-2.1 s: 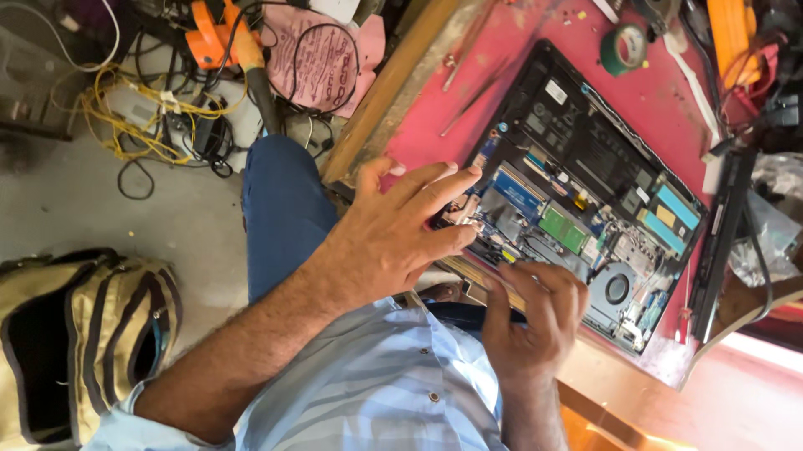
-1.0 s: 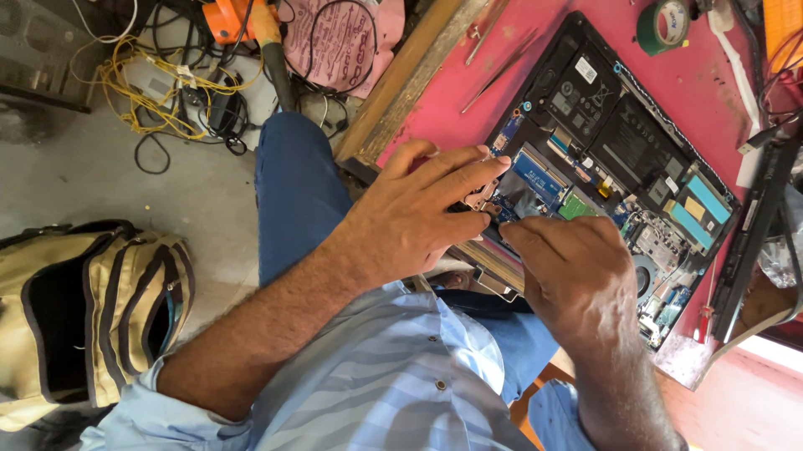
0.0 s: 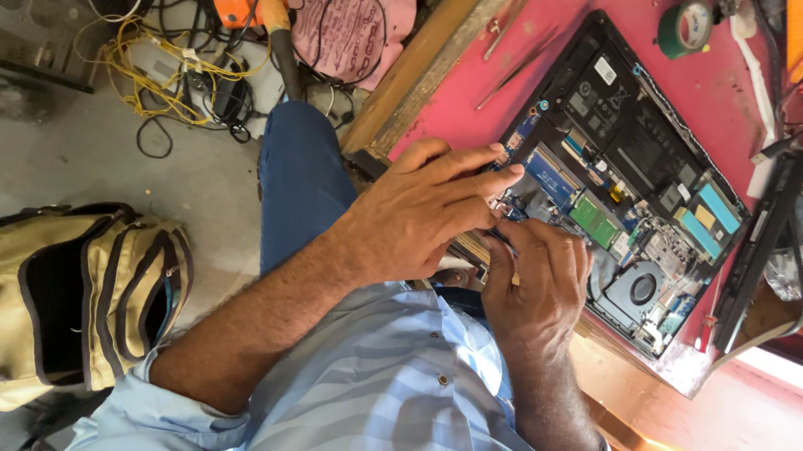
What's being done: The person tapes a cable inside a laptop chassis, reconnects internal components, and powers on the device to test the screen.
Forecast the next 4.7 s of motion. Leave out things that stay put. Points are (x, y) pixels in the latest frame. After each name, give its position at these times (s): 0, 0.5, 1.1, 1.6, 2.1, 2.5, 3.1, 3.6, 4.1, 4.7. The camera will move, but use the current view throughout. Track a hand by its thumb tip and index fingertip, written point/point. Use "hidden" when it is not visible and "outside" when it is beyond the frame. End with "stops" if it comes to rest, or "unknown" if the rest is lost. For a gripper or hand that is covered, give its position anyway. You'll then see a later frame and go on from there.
left hand: (458, 233)/(475, 224) (465, 226)/(487, 217) (470, 226)/(498, 202) (472, 221)/(495, 192) (469, 229)/(495, 204) (466, 243)/(487, 213) (464, 236)/(470, 200) (472, 239)/(477, 209) (462, 230)/(469, 197) (445, 235)/(456, 211)
right hand: (493, 237)/(505, 223) (497, 240)/(501, 225) (483, 238)/(524, 231) (494, 228)/(504, 237) (486, 239)/(515, 229) (514, 243)/(537, 227) (505, 272)/(484, 235) (522, 277)/(510, 240) (518, 262)/(494, 227) (513, 267)/(475, 233)

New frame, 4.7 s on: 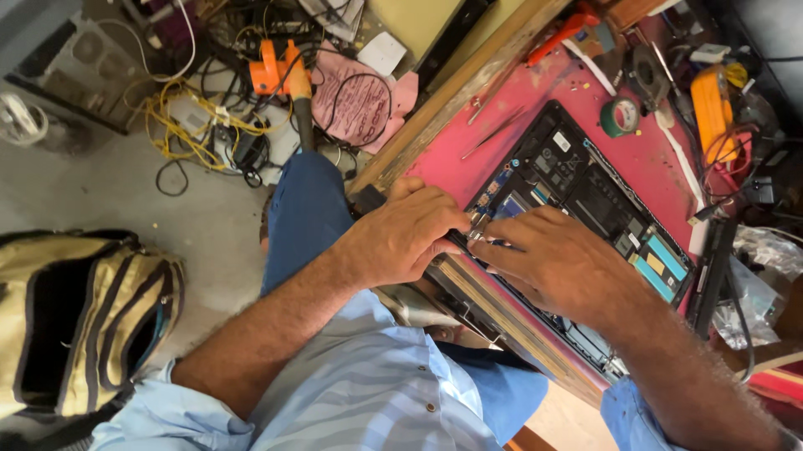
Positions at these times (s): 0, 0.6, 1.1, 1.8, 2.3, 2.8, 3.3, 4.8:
left hand: (454, 249)/(466, 226) (456, 255)/(461, 232) (458, 258)/(464, 236) (443, 262)/(466, 235) (454, 258)/(458, 240) (451, 256)/(463, 242) (452, 258)/(460, 241) (457, 253)/(468, 241)
right hand: (509, 280)/(479, 250) (508, 282)/(475, 245) (487, 279)/(477, 249) (479, 261)/(490, 254) (482, 262)/(499, 260) (468, 275)/(505, 277) (473, 266)/(495, 280) (497, 260)/(517, 237)

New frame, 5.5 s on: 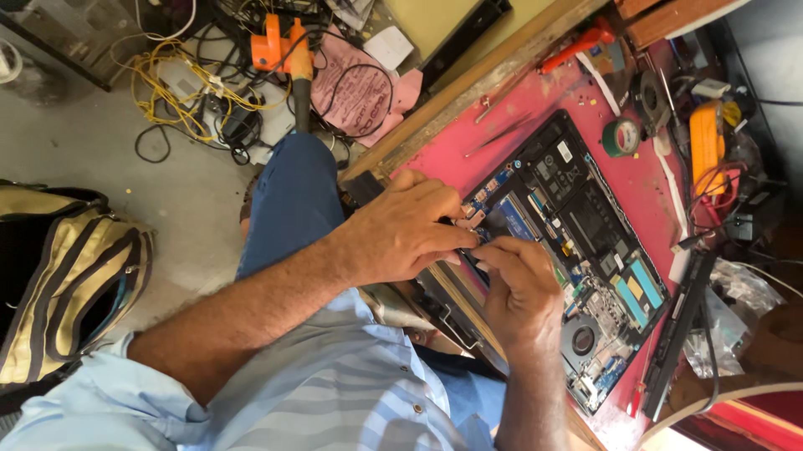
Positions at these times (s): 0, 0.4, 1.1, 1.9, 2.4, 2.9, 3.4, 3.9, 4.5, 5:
left hand: (453, 266)/(471, 248) (445, 258)/(464, 242) (445, 255)/(465, 230) (437, 253)/(459, 239) (437, 252)/(448, 243) (443, 258)/(446, 242) (442, 257)/(443, 243) (441, 260)/(447, 245) (440, 260)/(453, 245) (449, 265)/(462, 248)
right hand: (493, 260)/(481, 250) (458, 262)/(473, 248) (459, 269)/(471, 251) (464, 254)/(470, 248) (465, 262)/(470, 249) (470, 265)/(473, 252) (464, 263)/(465, 251) (451, 274)/(469, 259) (460, 267)/(472, 256) (463, 267)/(489, 272)

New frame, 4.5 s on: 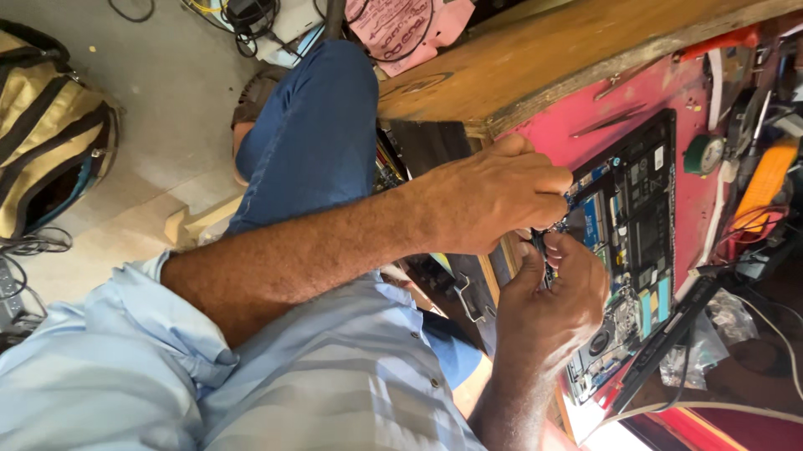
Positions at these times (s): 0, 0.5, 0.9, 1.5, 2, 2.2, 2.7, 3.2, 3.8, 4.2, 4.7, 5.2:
left hand: (512, 237)/(539, 224) (527, 246)/(551, 230) (522, 233)/(550, 224) (523, 217)/(553, 202) (523, 212)/(555, 207) (522, 210)/(556, 208) (527, 207)/(553, 207) (542, 213)/(564, 212) (545, 239)/(545, 202) (549, 234)/(539, 193) (558, 241)/(553, 202) (539, 218)/(550, 215)
right hand: (531, 247)/(553, 239) (536, 249)/(575, 263) (540, 236)/(559, 254) (533, 236)/(566, 229) (541, 235)/(567, 238) (541, 238)/(583, 236) (542, 253)/(582, 232) (555, 281)/(589, 258) (573, 362)/(606, 371) (574, 368)/(607, 375) (564, 360)/(625, 383) (564, 359)/(625, 380)

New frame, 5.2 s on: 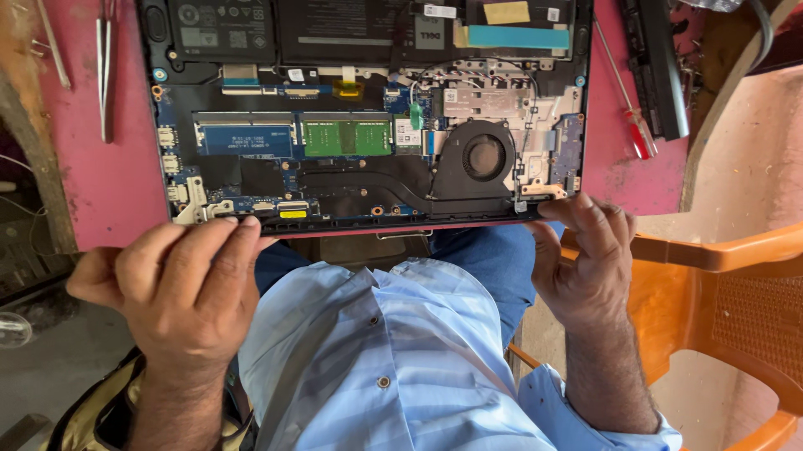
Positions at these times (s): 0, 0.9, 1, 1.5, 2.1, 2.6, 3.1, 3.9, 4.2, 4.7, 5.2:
black Dell laptop: (366, 98) (366, 98) (366, 98) (420, 86) (412, 111) (466, 90) (434, 201) (330, 224) (352, 152) (355, 156) (337, 163)
left hand: (254, 237)/(251, 228) (261, 245)/(231, 237) (223, 255)/(183, 247) (183, 156)/(119, 115) (154, 118)/(195, 157) outside/(64, 138) outside/(22, 185) outside/(51, 254) (219, 277)/(154, 201) (232, 258)/(150, 196) (227, 259)/(122, 205)
right hand: (538, 216)/(584, 195) (552, 234)/(573, 231) (580, 239)/(635, 237) (601, 157)/(648, 129) (640, 115)/(656, 78) outside/(766, 35) outside (597, 184)/(552, 70) (552, 31)/(521, 10) unknown

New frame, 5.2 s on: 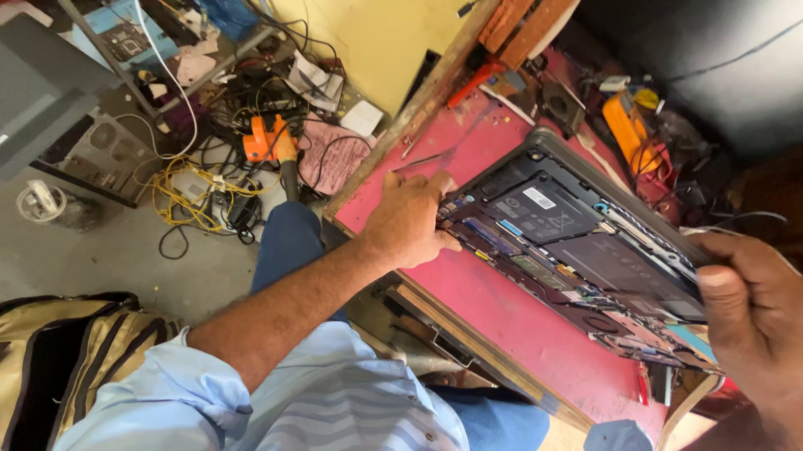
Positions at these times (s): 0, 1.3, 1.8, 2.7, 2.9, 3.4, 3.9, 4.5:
black Dell laptop: (580, 251) (586, 264) (685, 299) (719, 321) (716, 309) (671, 324) (603, 295) (607, 286)
left hand: (458, 250)/(452, 195) (439, 146)/(425, 140) (665, 338)/(727, 290) (677, 315)/(722, 275) (694, 319)/(720, 294) (590, 390)/(600, 389) (457, 425)/(471, 430) (461, 422)/(468, 421)
right hand: (707, 269)/(689, 249) (684, 296)/(687, 273) (733, 305)/(708, 284) (775, 313)/(724, 306) (761, 314)/(740, 298) (751, 281)/(742, 266) (736, 192)/(742, 188) (779, 210)/(798, 196)

